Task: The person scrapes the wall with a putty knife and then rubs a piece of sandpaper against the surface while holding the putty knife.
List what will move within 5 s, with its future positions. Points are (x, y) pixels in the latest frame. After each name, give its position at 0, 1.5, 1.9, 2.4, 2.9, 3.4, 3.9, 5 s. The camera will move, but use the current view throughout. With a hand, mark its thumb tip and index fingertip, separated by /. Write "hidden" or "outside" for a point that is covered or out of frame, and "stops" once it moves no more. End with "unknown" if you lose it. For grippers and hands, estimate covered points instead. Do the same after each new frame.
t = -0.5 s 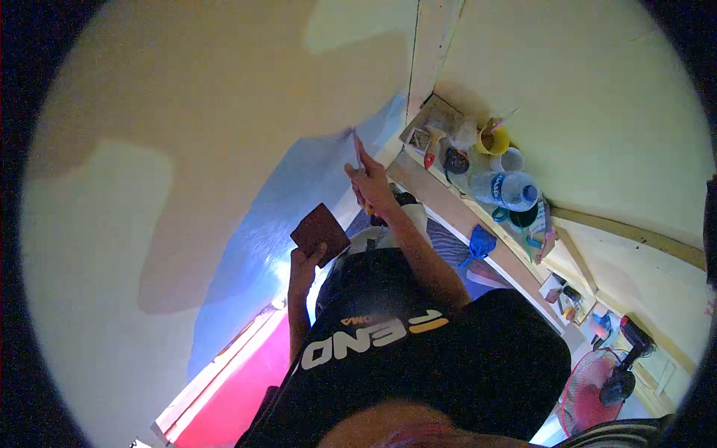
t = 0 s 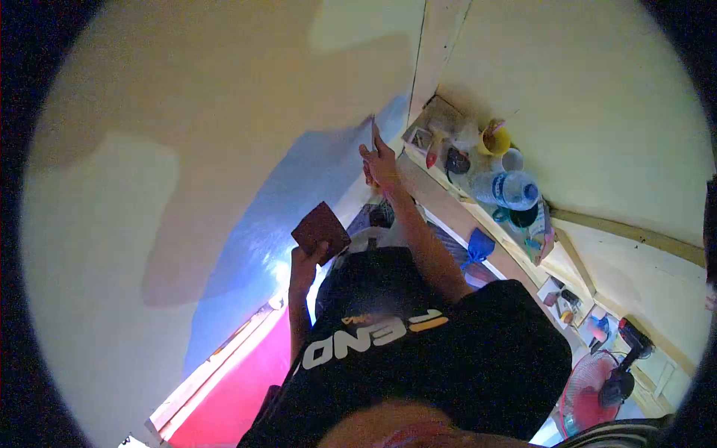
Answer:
metal putty knife: (373, 143) (377, 141) (376, 137) (380, 136) (390, 168) (372, 205) (398, 150) (363, 140)
dark red sandpaper sheet: (320, 232) (323, 225) (322, 228) (322, 227) (313, 222) (328, 188) (322, 201) (330, 226)
left hand: (324, 245)/(324, 245) (328, 240)/(328, 241) (328, 241)/(328, 240) (327, 243)/(328, 243) (321, 237)/(322, 237) (337, 209)/(337, 208) (329, 214)/(332, 221) (335, 237)/(342, 237)
right hand: (360, 148)/(377, 126) (362, 146)/(375, 125) (360, 143)/(377, 122) (365, 139)/(378, 121) (383, 175)/(381, 181) (376, 214)/(383, 218) (391, 165)/(396, 173) (360, 143)/(367, 156)

